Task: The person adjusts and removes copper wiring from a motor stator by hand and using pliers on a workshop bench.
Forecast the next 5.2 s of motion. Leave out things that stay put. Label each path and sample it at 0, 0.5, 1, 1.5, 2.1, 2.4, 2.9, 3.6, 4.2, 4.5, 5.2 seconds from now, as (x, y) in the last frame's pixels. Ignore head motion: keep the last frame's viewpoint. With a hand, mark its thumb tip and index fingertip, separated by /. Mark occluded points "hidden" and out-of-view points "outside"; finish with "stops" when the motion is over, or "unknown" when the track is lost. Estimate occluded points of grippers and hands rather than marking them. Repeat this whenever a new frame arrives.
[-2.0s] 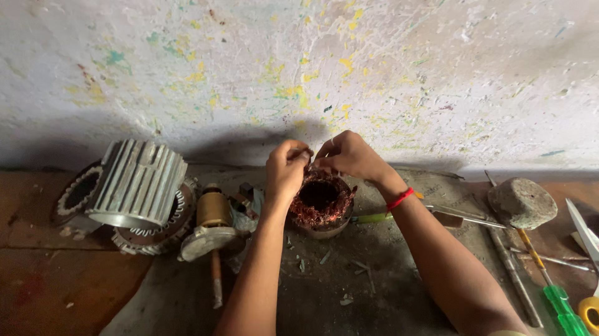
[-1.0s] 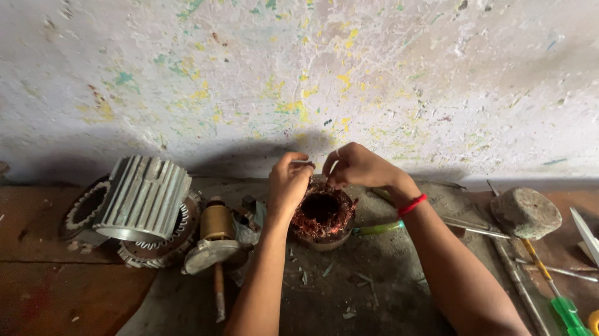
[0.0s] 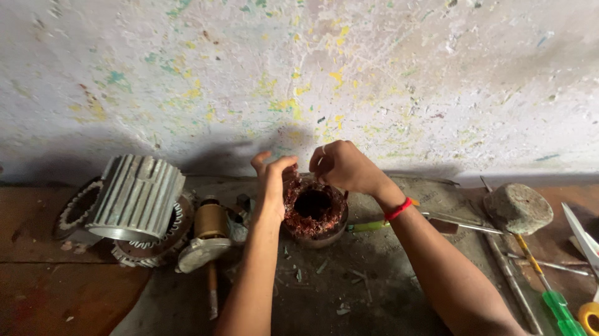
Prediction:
green-handled pliers: (376, 224) (376, 224) (376, 224) (376, 224) (371, 209) (361, 193) (276, 162) (181, 173) (244, 170) (288, 157) (309, 156)
left hand: (296, 161)/(267, 153) (305, 171)/(294, 152) (304, 165)/(298, 151) (285, 159)/(277, 149) (289, 158)/(283, 147) (292, 157)/(285, 144) (335, 170)/(332, 156) (324, 166)/(319, 167) (326, 174)/(326, 164) (322, 180)/(323, 178) (337, 175)/(326, 147)
right hand: (326, 177)/(312, 169) (342, 181)/(329, 177) (325, 191)/(327, 189) (365, 182)/(366, 167) (363, 185)/(360, 181) (383, 155)/(371, 154) (385, 96)/(369, 93) (324, 140)/(333, 125) (315, 154)/(326, 123) (304, 155)/(337, 108) (335, 158)/(340, 127)

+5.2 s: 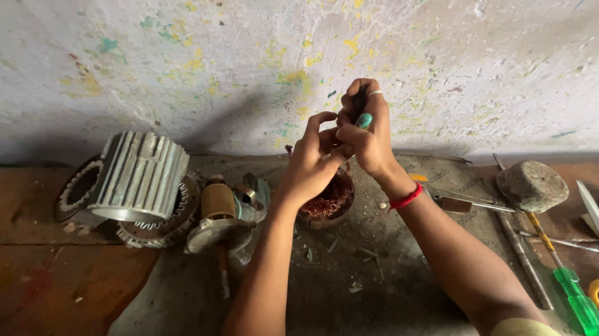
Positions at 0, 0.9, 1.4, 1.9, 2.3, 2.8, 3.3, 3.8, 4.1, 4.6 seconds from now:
green-handled pliers: (356, 119) (352, 130) (343, 127) (345, 138) (345, 134) (337, 126) (338, 126) (357, 138) stops
left hand: (348, 149)/(336, 119) (350, 153)/(344, 142) (341, 149)/(340, 141) (358, 163)/(347, 156) (352, 162)/(340, 151) (351, 160)/(348, 138) (343, 163)/(331, 138) (352, 151)/(345, 134) (319, 152)/(329, 139) (313, 138)/(321, 133)
right hand: (346, 131)/(353, 96) (345, 103)/(360, 76) (348, 108)/(356, 71) (364, 105)/(353, 75) (350, 113)/(340, 68) (337, 134)/(334, 67) (336, 142)/(324, 102) (372, 112)/(378, 106) (386, 105)/(393, 103) (379, 100)/(381, 97)

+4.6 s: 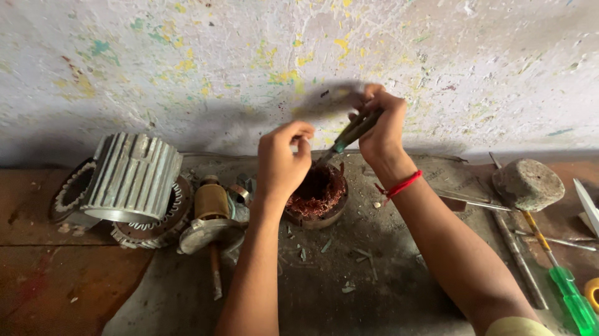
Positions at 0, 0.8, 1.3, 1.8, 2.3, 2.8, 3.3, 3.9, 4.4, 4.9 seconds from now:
green-handled pliers: (349, 136) (293, 191) (338, 146) (349, 146) (340, 136) (332, 137) (315, 145) (344, 144) (336, 137) (317, 179)
small white insulation strip: (302, 145) (283, 135) (272, 140) (272, 139) (282, 140) (287, 142) (288, 142) (289, 146) stops
left hand: (307, 138)/(314, 133) (303, 148)/(296, 135) (279, 137)/(279, 135) (282, 135)/(280, 132) (293, 141)/(293, 137) (298, 141)/(296, 138) (297, 143)/(297, 143) (298, 146)/(298, 146) (299, 145)/(298, 144) (303, 147)/(299, 147)
right hand: (372, 101)/(373, 98) (290, 192)/(281, 153) (353, 127)/(362, 119) (383, 117)/(389, 115) (365, 112)/(372, 81) (362, 115)/(364, 74) (337, 143)/(332, 105) (389, 103)/(391, 107) (359, 119)/(361, 92) (315, 180)/(309, 165)

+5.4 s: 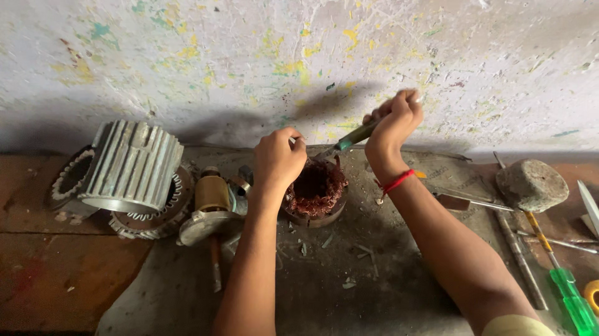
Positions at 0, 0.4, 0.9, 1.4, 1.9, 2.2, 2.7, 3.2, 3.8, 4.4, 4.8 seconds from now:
green-handled pliers: (352, 139) (354, 140) (334, 156) (357, 139) (369, 181) stops
right hand: (396, 98)/(396, 103) (390, 112)/(398, 113) (360, 133)/(370, 116) (390, 110)/(392, 114) (358, 142)/(354, 131) (338, 147)/(327, 140) (349, 166)/(310, 155) (330, 154)/(316, 150) (328, 157)/(321, 158) (319, 163)/(315, 159) (325, 153)/(320, 155)

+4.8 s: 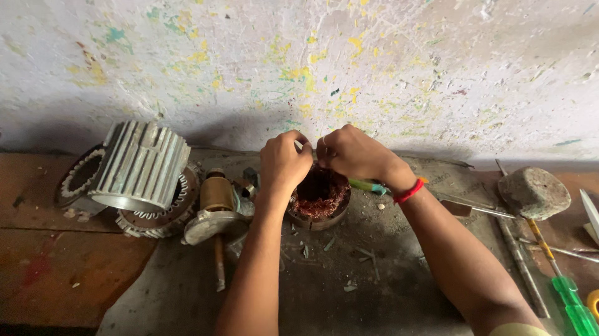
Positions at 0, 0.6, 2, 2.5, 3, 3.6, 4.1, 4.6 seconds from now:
left hand: (308, 146)/(307, 144) (312, 150)/(310, 145) (309, 156)/(314, 150) (314, 162)/(315, 142) (311, 155)/(312, 148) (317, 157)/(316, 144) stops

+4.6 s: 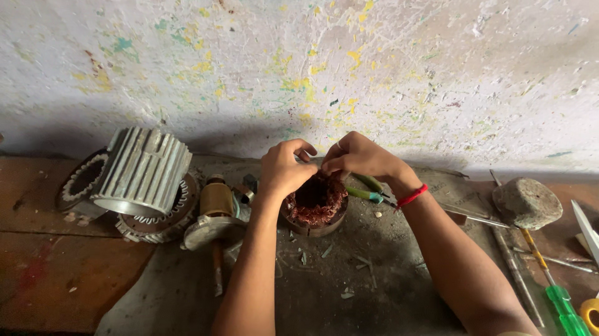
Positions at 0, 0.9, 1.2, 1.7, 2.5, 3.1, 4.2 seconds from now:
left hand: (314, 167)/(313, 153) (312, 158)/(314, 151) (312, 147)/(310, 146) (314, 153)/(312, 150) (318, 148)/(317, 149) (305, 154)/(309, 146) (302, 148)/(301, 147)
right hand: (329, 167)/(326, 169) (331, 171)/(326, 168) (321, 175)/(325, 173) (327, 165)/(322, 165) (319, 172)/(326, 168) (338, 154)/(332, 149) (336, 188)/(358, 188)

